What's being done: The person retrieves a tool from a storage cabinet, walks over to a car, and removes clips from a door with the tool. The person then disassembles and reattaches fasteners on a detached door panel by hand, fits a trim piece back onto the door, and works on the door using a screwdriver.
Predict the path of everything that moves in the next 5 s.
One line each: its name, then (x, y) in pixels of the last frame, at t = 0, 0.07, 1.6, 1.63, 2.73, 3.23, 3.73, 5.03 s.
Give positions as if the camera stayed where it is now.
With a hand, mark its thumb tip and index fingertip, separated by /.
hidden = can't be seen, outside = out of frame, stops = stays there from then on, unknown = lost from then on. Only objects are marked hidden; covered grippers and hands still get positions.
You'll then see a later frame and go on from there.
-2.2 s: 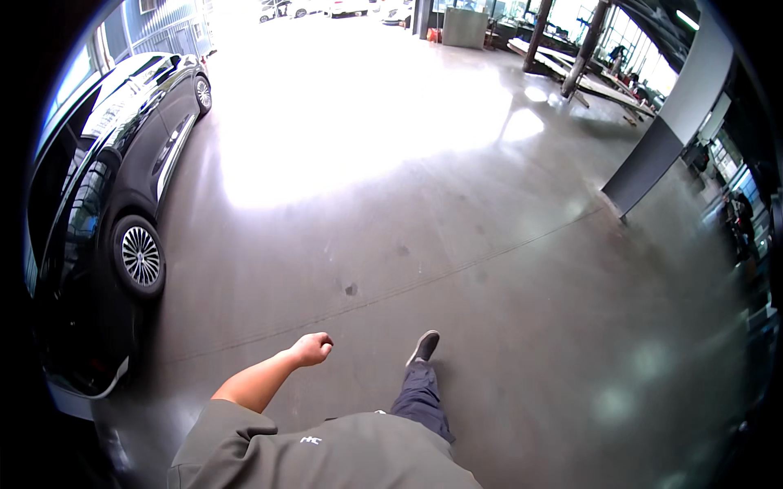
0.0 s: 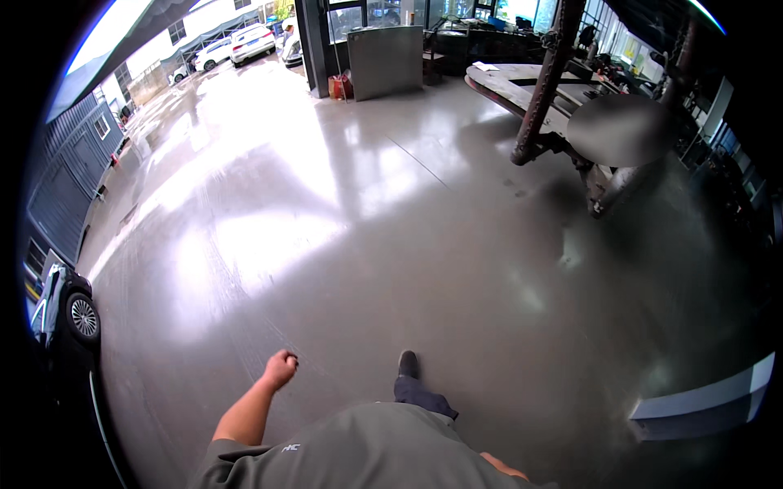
left hand: (291, 357)/(295, 358) (305, 356)/(307, 358) (386, 110)/(383, 116) (387, 104)/(385, 109) (436, 57)/(434, 59) (457, 51)/(455, 53) (484, 48)/(482, 50) (535, 45)/(535, 46)
right hand: (468, 456)/(467, 457) (476, 415)/(474, 419) (465, 95)/(464, 97) (465, 97)/(464, 99) (482, 74)/(482, 75) (498, 64)/(498, 64) (510, 64)/(509, 65) (552, 60)/(551, 60)

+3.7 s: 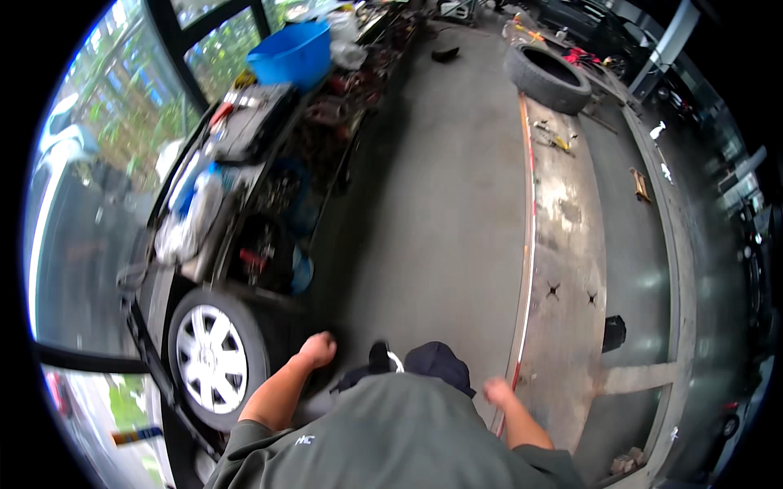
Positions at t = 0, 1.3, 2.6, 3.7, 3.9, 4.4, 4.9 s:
left hand: (331, 350)/(329, 350) (413, 46)/(412, 49) (446, 18)/(445, 20) outside outside outside outside
right hand: (484, 390)/(482, 390) (496, 93)/(494, 96) (496, 9)/(496, 11) outside outside (516, 15)/(517, 16) outside

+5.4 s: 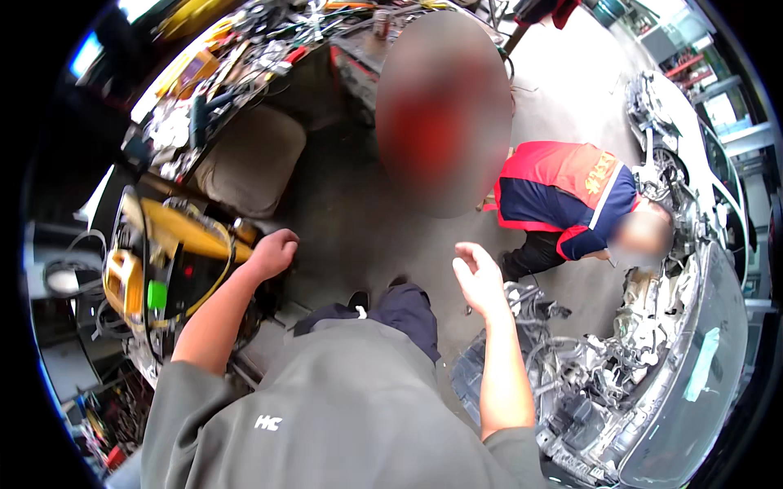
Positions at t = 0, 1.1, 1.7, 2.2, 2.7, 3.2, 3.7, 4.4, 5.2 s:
red cabinet door with black writing: (413, 166) (413, 166) (413, 166) (413, 166) (358, 178) (348, 185) (397, 156) stops
plain red cabinet door: hidden hidden (486, 120) (466, 122) stops
left hand: (294, 246)/(296, 244) (418, 122)/(424, 123) (411, 120)/(416, 122) (409, 122)/(412, 123) (408, 126)/(409, 123) (406, 126)/(408, 126) (407, 126)/(409, 126) stops
right hand: (456, 263)/(459, 249) (459, 102)/(461, 92) (483, 130)/(491, 118) (424, 196)/(428, 191) (384, 214)/(386, 210) (372, 214)/(373, 212) (431, 134)/(444, 131) (400, 119)/(408, 117) (406, 122)/(414, 115)

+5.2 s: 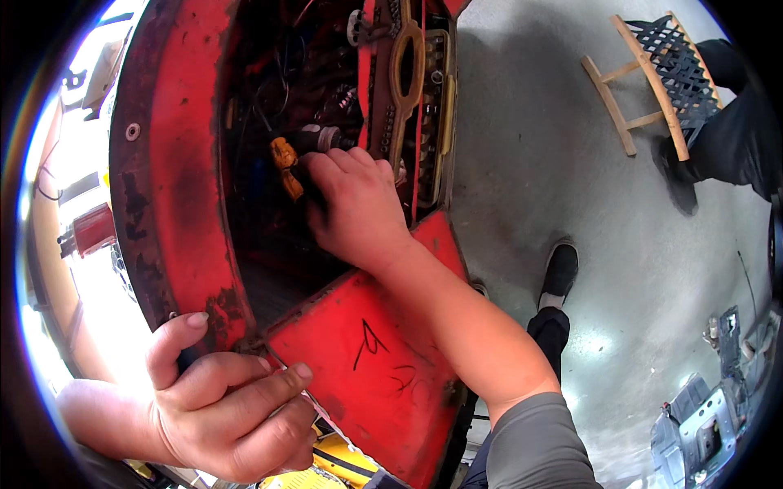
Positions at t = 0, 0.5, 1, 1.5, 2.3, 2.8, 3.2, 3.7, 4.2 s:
blue-handled clip removal tool: (257, 171) (257, 171) (257, 171) (257, 171) (257, 171) (344, 139) (473, 113) hidden outside
red cabinet door with black writing: (377, 361) (377, 361) (377, 361) (394, 372) (406, 390) stops
left hand: (298, 423)/(286, 411) (320, 434)/(291, 412) (333, 438)/(312, 414) (323, 442)/(301, 419) (294, 450)/(281, 453) (320, 459)/(304, 458) (321, 447)/(287, 455) (323, 396)/(304, 396) (553, 273)/(538, 239)
right hand: (322, 201)/(312, 164) (334, 198)/(320, 166) (362, 201)/(351, 185) (480, 271)/(476, 265) (303, 251)/(280, 223) (253, 224)/(254, 212) (497, 177)/(475, 189) unknown

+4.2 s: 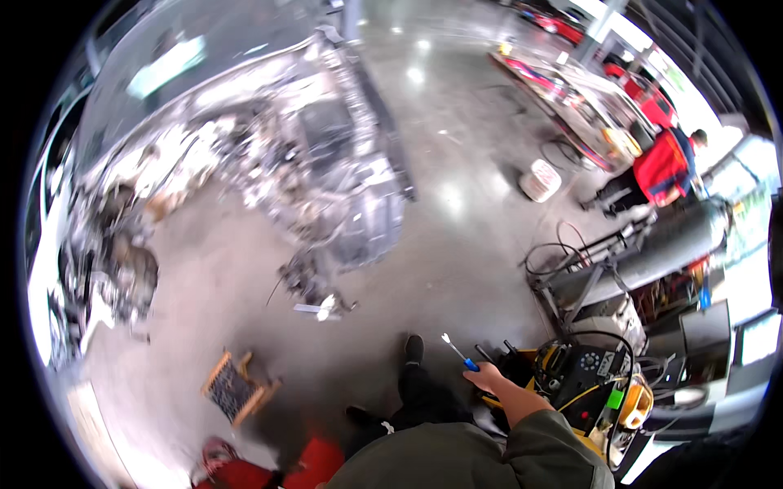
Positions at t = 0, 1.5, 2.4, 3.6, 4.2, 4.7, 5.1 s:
blue-handled clip removal tool: (466, 361) (507, 147) (490, 85) (490, 36) (499, 35) (510, 28) (513, 30)
left hand: (319, 469)/(314, 475) (423, 113)/(419, 117) (411, 42)/(411, 44) (449, 20)/(446, 22) (465, 10)/(464, 12) (476, 16)/(474, 16) (482, 15)/(481, 16)
right hand: (464, 374)/(471, 376) (509, 150)/(513, 156) (487, 85)/(490, 84) (489, 36)/(489, 36) (497, 33)/(498, 33) (508, 28)/(509, 29) (511, 29)/(512, 29)

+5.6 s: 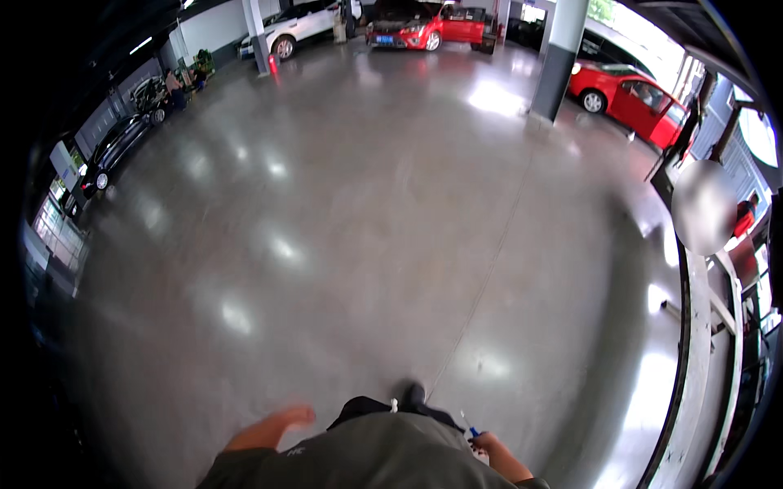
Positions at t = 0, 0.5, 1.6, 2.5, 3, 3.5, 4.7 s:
blue-handled clip removal tool: (472, 430) (485, 248) (489, 128) (501, 75) (508, 65) (513, 58) (522, 57)
left hand: (313, 418)/(311, 419) (339, 291)/(339, 295) (414, 102)/(412, 104) (447, 80)/(446, 82) (464, 58)/(462, 60) (472, 63)/(472, 64) (492, 52)/(491, 53)
right hand: (466, 440)/(470, 447) (480, 256)/(483, 262) (486, 128)/(489, 130) (499, 76)/(500, 77) (501, 80)/(503, 81) (512, 59)/(513, 60) (522, 57)/(522, 58)

